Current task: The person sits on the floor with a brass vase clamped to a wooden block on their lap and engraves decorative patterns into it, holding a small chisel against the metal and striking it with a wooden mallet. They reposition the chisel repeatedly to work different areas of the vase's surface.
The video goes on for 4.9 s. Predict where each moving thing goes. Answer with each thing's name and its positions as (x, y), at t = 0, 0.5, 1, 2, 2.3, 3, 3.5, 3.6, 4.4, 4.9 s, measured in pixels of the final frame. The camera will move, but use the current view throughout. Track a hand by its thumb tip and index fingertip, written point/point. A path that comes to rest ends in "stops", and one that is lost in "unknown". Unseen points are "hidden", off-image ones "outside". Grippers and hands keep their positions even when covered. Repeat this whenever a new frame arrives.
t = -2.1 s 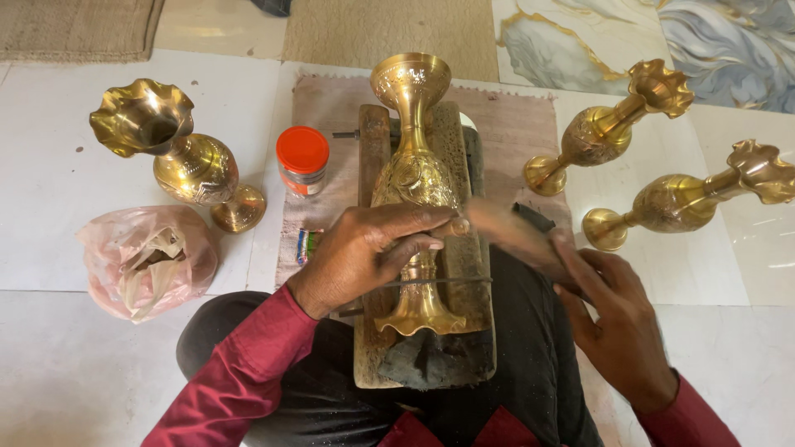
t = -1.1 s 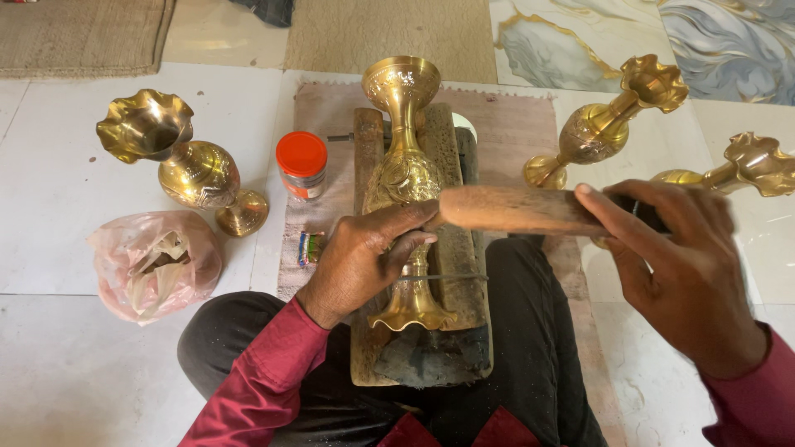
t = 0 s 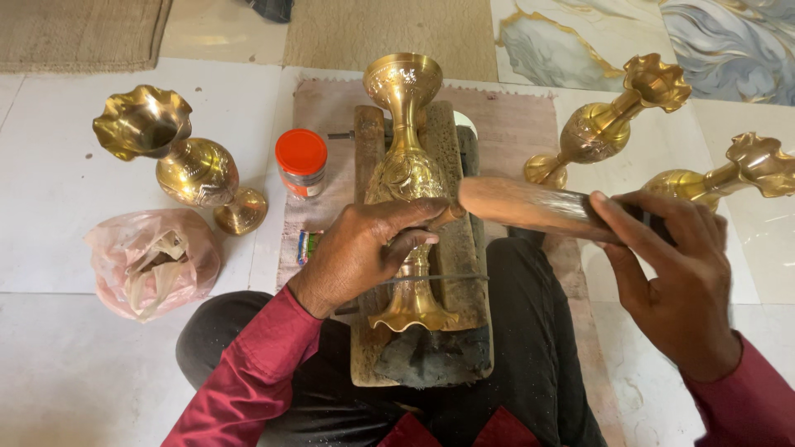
wooden mallet stick: (559, 214) (595, 215) (525, 219) (553, 179) (516, 200) (513, 197) (530, 201) (542, 200) (503, 243) (451, 400)
small engraving chisel: (442, 216) (442, 220) (413, 222) (410, 217) (406, 223) (408, 222) (411, 222) (410, 222) (324, 207) (336, 295)
left hand: (428, 244)/(444, 204) (431, 242)/(449, 205) (406, 243)/(418, 213) (403, 242)/(410, 209) (401, 247)/(411, 209) (400, 247)/(412, 214) (400, 244)/(408, 215) (399, 244)/(407, 215) (347, 217)/(326, 189) (376, 310)/(355, 293)
right hand: (600, 245)/(610, 193) (602, 251)/(621, 208) (570, 256)/(555, 209) (575, 222)/(567, 162) (571, 222)/(562, 175) (570, 225)/(554, 173) (566, 228)/(562, 176) (571, 232)/(553, 191) (521, 281)/(529, 235) (451, 343)/(462, 325)

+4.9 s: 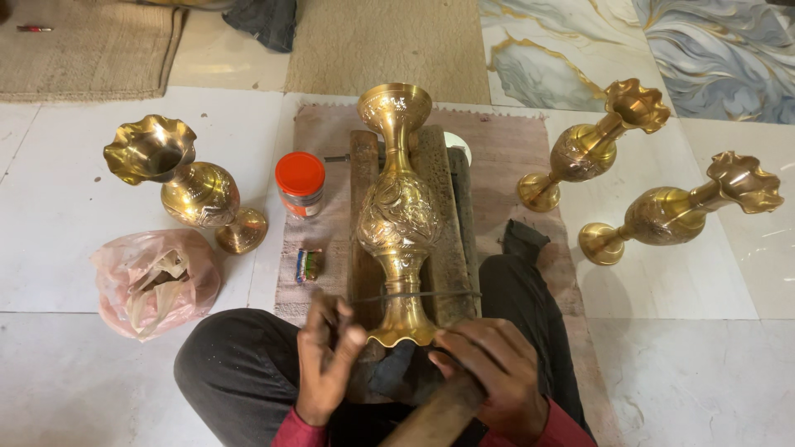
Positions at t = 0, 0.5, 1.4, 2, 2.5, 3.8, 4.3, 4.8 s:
wooden mallet stick: (441, 416) (418, 367) (581, 244) (502, 272) (527, 267) (609, 294) (556, 287) (540, 280)
small engraving chisel: (330, 313) (376, 345) (351, 255) (462, 254) (472, 262) (466, 258) (460, 257) (453, 262)
left hand: (368, 328)/(349, 311) (376, 352)/(369, 334) (365, 267)/(360, 253) (437, 257)/(478, 247) (447, 258)/(487, 254) (441, 257)/(481, 248) (423, 261)/(470, 247) (424, 263)/(472, 249)
right hand: (441, 359)/(451, 341) (451, 350)/(453, 336) (550, 293)/(556, 257) (518, 317)/(535, 266) (535, 322)/(560, 278) (560, 328)/(589, 296) (561, 329)/(587, 292) (568, 329)/(587, 298)

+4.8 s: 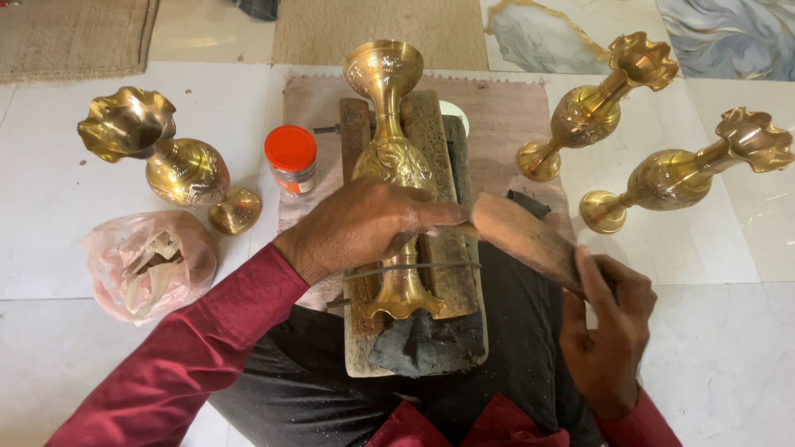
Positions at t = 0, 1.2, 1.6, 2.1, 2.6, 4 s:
wooden mallet stick: (540, 246) (601, 256) (551, 245) (565, 251) (530, 252) (501, 248)
small engraving chisel: (450, 228) (440, 228) (434, 226) (426, 228) (422, 233) (378, 233)
left hand: (419, 231)/(468, 215) (400, 237)/(445, 218) (394, 234)/(436, 214) (386, 237)/(426, 222) (377, 240)/(417, 219) (366, 244)/(406, 220)
right hand: (569, 294)/(590, 261) (574, 287)/(617, 250) (574, 284)/(609, 243) (570, 280)/(594, 244) (570, 276)/(571, 245) (576, 263)/(559, 243)

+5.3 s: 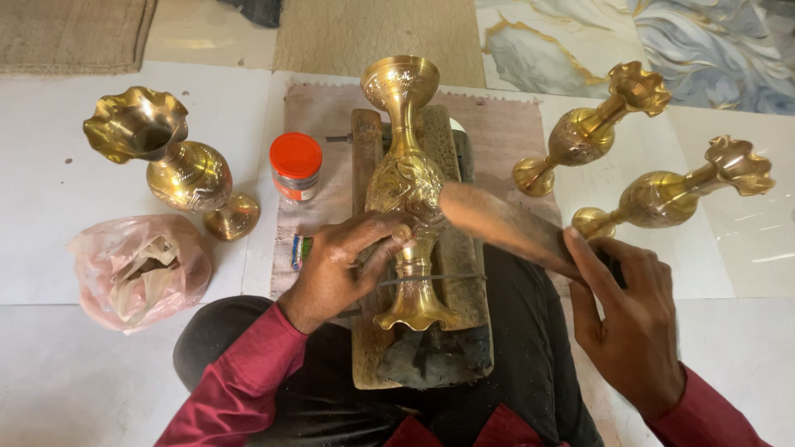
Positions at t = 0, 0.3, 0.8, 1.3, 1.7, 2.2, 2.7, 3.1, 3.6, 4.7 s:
wooden mallet stick: (528, 236) (505, 230) (524, 215) (514, 209) (533, 182) (541, 231) (515, 232) (554, 216) (495, 195) (496, 184)
small engraving chisel: (402, 231) (398, 231) (397, 228) (393, 236) (413, 219) (448, 222) (458, 227) (451, 226) (398, 225) (362, 228)
left hand: (394, 246)/(413, 222) (408, 244)/(401, 229) (406, 241)/(400, 227) (411, 242)/(411, 220) (418, 241)/(426, 208) (439, 245)/(458, 210) (432, 248)/(464, 219) (427, 249)/(453, 218) (413, 239)/(408, 218) (388, 234)/(377, 229)
right hand: (575, 283)/(571, 234) (558, 277)/(544, 230) (600, 249)/(563, 204) (603, 232)/(553, 196) (603, 230)/(598, 174) (588, 273)/(594, 224) (571, 282)/(562, 229) (578, 254)/(575, 209) (574, 221)/(541, 183) (581, 216)/(524, 171)

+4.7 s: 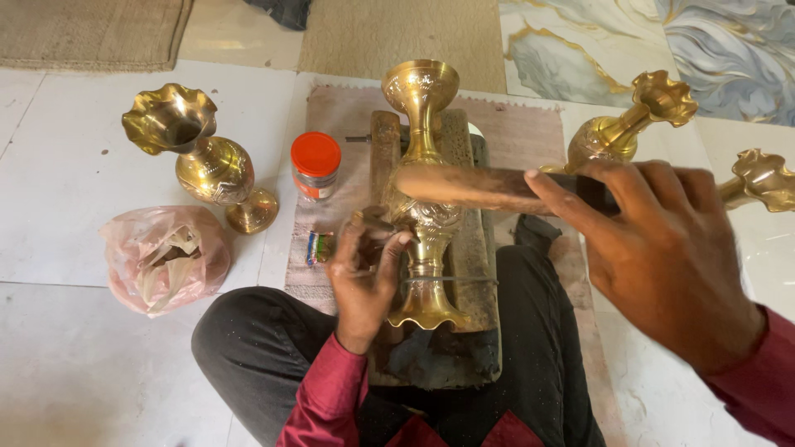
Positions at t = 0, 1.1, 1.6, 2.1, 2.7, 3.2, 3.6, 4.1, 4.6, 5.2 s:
wooden mallet stick: (512, 190) (435, 177) (463, 188) (520, 215) (520, 209) (496, 212) (469, 169) (429, 183) (466, 177) (491, 180)
small engraving chisel: (378, 228) (384, 228) (394, 229) (409, 234) (431, 229) (416, 225) (404, 222) (383, 232) (375, 234) (402, 218)
left hand: (403, 235)/(392, 229) (406, 239)/(398, 220) (410, 240)/(407, 227) (422, 244)/(430, 221) (418, 247)/(439, 219) (411, 246)/(424, 232) (409, 240)/(414, 218) (410, 237)/(401, 231) (404, 235)/(390, 236) (411, 237)/(413, 223)
right hand: (597, 226)/(540, 178) (562, 213)/(477, 163) (562, 225)/(505, 177) (593, 247)/(571, 202) (588, 249)/(552, 205) (567, 233)/(532, 205) (544, 206)/(506, 165) (538, 207)/(456, 156) (509, 205)/(439, 164) (562, 226)/(535, 171)

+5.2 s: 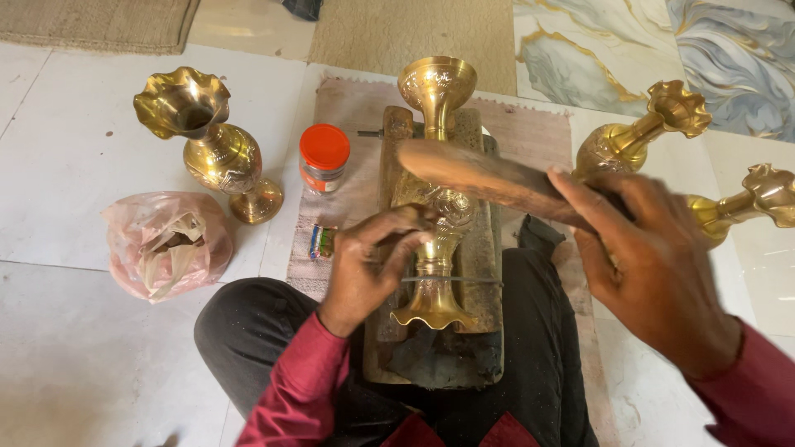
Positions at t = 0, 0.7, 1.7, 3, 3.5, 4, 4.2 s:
wooden mallet stick: (509, 184) (532, 243) (590, 262) (553, 267) (528, 276) (560, 270) (561, 270)
small engraving chisel: (416, 217) (479, 246) (468, 243) (475, 242) (506, 247) (499, 247) (498, 246)
left hand: (423, 237)/(427, 223) (441, 253)/(489, 236) (420, 253)/(470, 230) (444, 260)/(492, 238) (472, 248)/(519, 240) stops
right hand: (579, 233)/(557, 177) (580, 293)/(576, 244) (600, 295)/(615, 256) (588, 316)/(615, 273) (540, 316)/(551, 269) (571, 316)/(602, 288) (575, 315)/(606, 282)

